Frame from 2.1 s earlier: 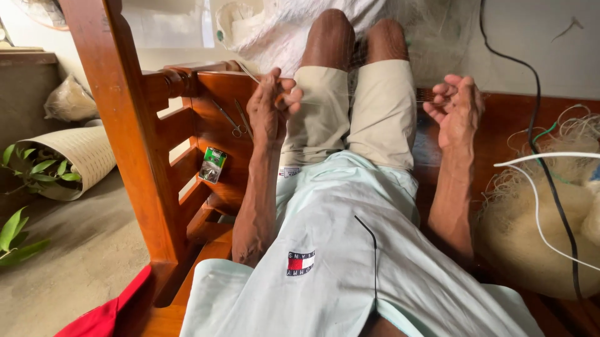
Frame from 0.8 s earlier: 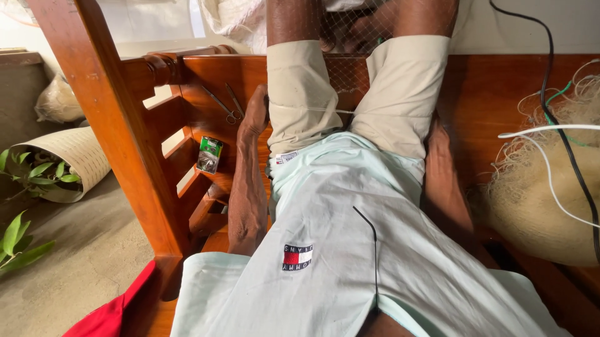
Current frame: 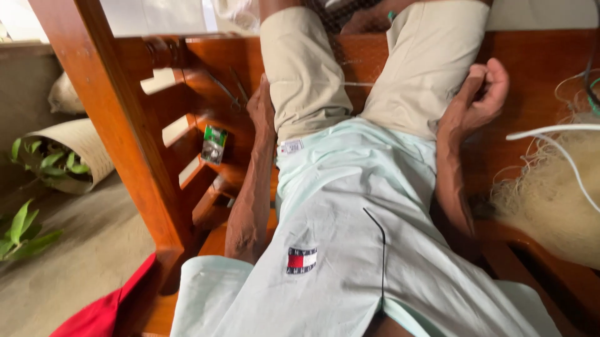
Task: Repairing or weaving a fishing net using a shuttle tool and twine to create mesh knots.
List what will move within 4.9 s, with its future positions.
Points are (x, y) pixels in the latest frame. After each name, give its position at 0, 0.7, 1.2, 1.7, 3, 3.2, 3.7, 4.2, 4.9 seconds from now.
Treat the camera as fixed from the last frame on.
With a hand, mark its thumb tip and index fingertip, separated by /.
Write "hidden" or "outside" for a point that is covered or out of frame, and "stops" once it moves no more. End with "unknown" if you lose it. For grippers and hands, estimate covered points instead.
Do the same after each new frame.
small metal scissors: (228, 94) (228, 94) (228, 94) (223, 86) (288, 71) (293, 71) (352, 102) (373, 97) (350, 98)
fishing net with edge line: (361, 56) (342, 40) (342, 32) (354, 41) (350, 46) (352, 51) (360, 54) stops
left hand: (268, 82)/(275, 88) (245, 80)/(250, 96) (234, 104)/(228, 98) (226, 98)/(216, 91) (294, 79)/(294, 83) (298, 81)/(300, 83) (351, 114)/(357, 106) (354, 111)/(360, 105) (333, 115)/(346, 88)
right hand: (477, 75)/(487, 65) (344, 68)/(348, 58) (336, 64)/(340, 63) (354, 61)/(356, 64) (352, 62)/(357, 65) (360, 65)/(363, 66) (358, 99)/(346, 85) (396, 85)/(379, 90) (358, 93)/(353, 105)

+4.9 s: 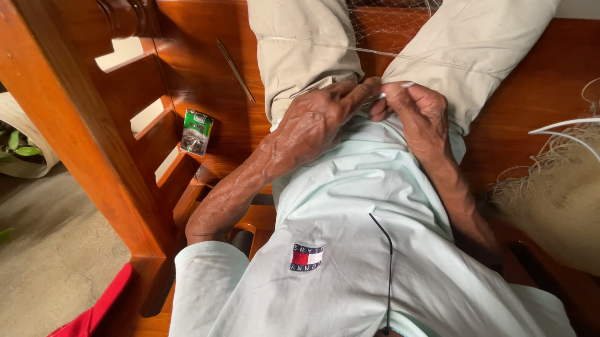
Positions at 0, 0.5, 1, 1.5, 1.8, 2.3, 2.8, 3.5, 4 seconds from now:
small metal scissors: (380, 95) (341, 79) (378, 74) (379, 68) (381, 67) (377, 68) (357, 67) (353, 72) (363, 97)
fishing net with edge line: (377, 30) (375, 36) (369, 43) (370, 43) (369, 43) (368, 46) (369, 47) (365, 53) (369, 54)
left hand: (353, 114)/(373, 80) (326, 114)/(328, 101) (352, 108)/(361, 88) (352, 98)/(358, 91) (342, 98)/(357, 93) (331, 107)/(355, 91) (350, 103)/(365, 80) (360, 102)/(359, 66) (363, 124)/(375, 91)
right hand: (386, 87)/(375, 100) (405, 56)/(393, 50) (401, 61)/(395, 54) (402, 57)/(392, 51) (401, 56)/(391, 52) (401, 57)/(392, 54) (423, 48)/(413, 46) (418, 61)/(410, 59) (419, 60)/(422, 63)

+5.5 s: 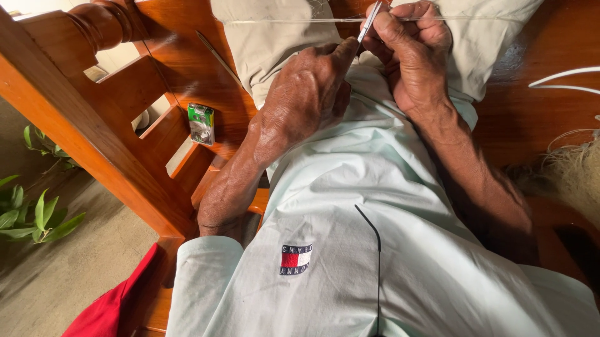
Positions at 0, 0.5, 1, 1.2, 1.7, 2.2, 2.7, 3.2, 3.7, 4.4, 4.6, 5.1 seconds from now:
small metal scissors: (367, 24) (368, 23) (323, 35) (306, 33) (291, 31) (304, 31) (352, 9) (346, 12) (338, 23) (377, 65) (382, 66) (382, 62)
fishing net with edge line: (345, 13) (345, 14) (353, 18) (347, 16) (342, 13) (345, 16) (378, 9) (375, 12) (364, 14) (352, 17) (355, 14) (360, 10)
left hand: (336, 87)/(351, 55) (326, 83)/(346, 50) (313, 81)/(320, 46) (314, 53)/(310, 15) (303, 49)/(290, 13) (316, 46)/(299, 10) (367, 8)/(358, 13) (358, 8)/(353, 13) (348, 28)/(333, 11) (369, 82)/(391, 64) (372, 88)/(395, 68) (372, 78)/(392, 62)
right hand: (380, 16)/(399, 18) (381, 16)/(400, 16) (383, 20)/(389, 16) (382, 6)/(382, 14) (385, 36)/(384, 0) (374, 18)/(374, 22) (374, 30)/(373, 31) (382, 38)/(379, 31) (387, 38)/(383, 36) (388, 26)/(376, 42) (387, 28)/(376, 42) (393, 27)/(377, 42)

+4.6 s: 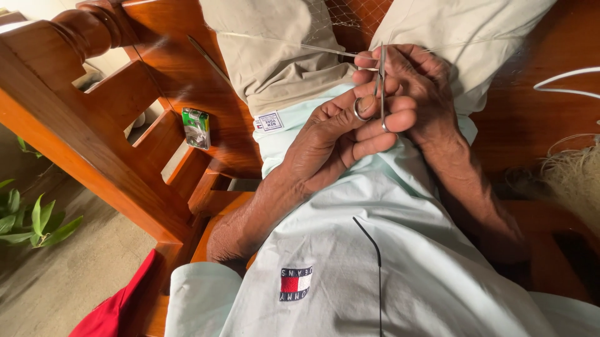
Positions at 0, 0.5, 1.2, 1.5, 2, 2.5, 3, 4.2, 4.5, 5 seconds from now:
small metal scissors: (381, 84) (380, 80) (381, 75) (384, 76) (389, 74) (390, 74) (391, 91) (319, 65) (318, 60) (302, 73)
fishing net with edge line: (352, 28) (358, 24) (358, 24) (359, 22) (361, 20) (361, 21) (359, 20) (345, 7) (346, 10) (354, 18)
left hand: (370, 108)/(394, 85) (370, 98)/(392, 78) (371, 90)/(392, 75) (378, 98)/(393, 76) (389, 98)/(401, 74) (390, 98)/(405, 74) (386, 126)/(406, 92) (324, 98)/(329, 64) (324, 95)/(328, 61) (304, 106)/(310, 74)
right hand: (386, 44)/(374, 56) (392, 43)/(376, 56) (381, 50)/(373, 61) (387, 47)/(372, 59) (385, 46)/(376, 55) (392, 40)/(374, 53) (402, 44)/(377, 51) (380, 7)/(374, 11) (384, 1)/(375, 12) (398, 55)/(395, 33)

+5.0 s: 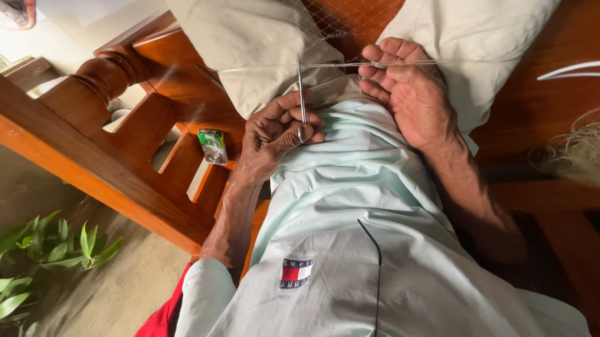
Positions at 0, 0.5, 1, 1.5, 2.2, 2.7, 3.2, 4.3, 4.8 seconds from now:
small metal scissors: (302, 98) (302, 106) (354, 94) (358, 93) (350, 90) (353, 85) (355, 93) stops
fishing net with edge line: (345, 39) (340, 37) (344, 38) (354, 37) stops
left hand: (307, 129)/(309, 97) (310, 138)/(310, 101) (355, 130)/(362, 99) (347, 121)/(352, 103) (345, 109)/(364, 90) (348, 101)/(368, 90) (354, 113)/(369, 98) (349, 126)/(359, 88) (348, 102)/(363, 82)
right hand: (391, 69)/(386, 47) (366, 63)/(363, 49) (378, 69)/(363, 64) (356, 85)/(350, 74) (362, 63)/(346, 70) (364, 59)/(359, 79) (364, 66)/(353, 77) (362, 74)/(349, 78) (367, 62)/(350, 71)

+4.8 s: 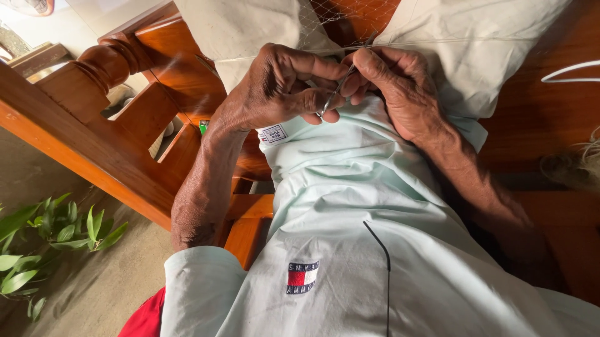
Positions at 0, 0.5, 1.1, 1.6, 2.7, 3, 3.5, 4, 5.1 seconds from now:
small metal scissors: (339, 86) (342, 82) (345, 80) (344, 84) (354, 92) (360, 83) (358, 85) (356, 85) (355, 81)
fishing net with edge line: (349, 25) (348, 25) (349, 26) (348, 30) (340, 34) (342, 28) (340, 40) (347, 19) (331, 16)
left hand: (335, 98)/(352, 78) (338, 94)/(356, 78) (344, 98)/(357, 82) (345, 99)/(360, 81) (340, 116)/(372, 92) (349, 104)/(372, 75) (353, 101)/(375, 77) (349, 120)/(370, 92) (349, 131)/(365, 92)
right hand: (359, 56)/(343, 66) (361, 52)/(351, 71) (363, 50)/(351, 62) (364, 50)/(351, 62) (372, 76)/(359, 68) (382, 83)/(366, 61) (375, 87)/(372, 82) (364, 73)/(354, 38) (338, 79)/(343, 69)

